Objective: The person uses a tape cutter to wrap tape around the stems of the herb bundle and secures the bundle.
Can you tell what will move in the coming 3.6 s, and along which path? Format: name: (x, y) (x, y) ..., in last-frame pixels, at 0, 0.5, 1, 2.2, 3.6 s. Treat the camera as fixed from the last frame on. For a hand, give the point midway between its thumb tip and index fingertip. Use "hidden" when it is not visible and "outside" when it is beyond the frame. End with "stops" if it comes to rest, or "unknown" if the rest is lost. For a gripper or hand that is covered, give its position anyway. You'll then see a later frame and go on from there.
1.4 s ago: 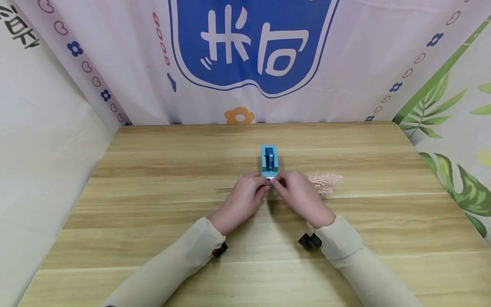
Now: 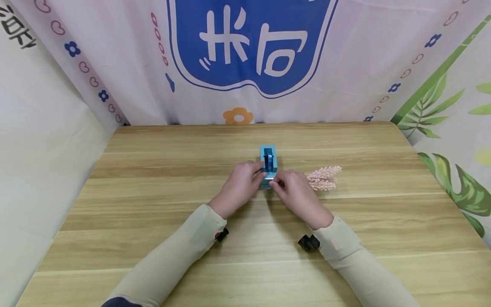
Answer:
pink dried herb bundle: (305, 182) (305, 181) (304, 180) (316, 183) (314, 193)
left hand: (260, 169) (260, 170) (260, 169) (263, 190) (263, 192)

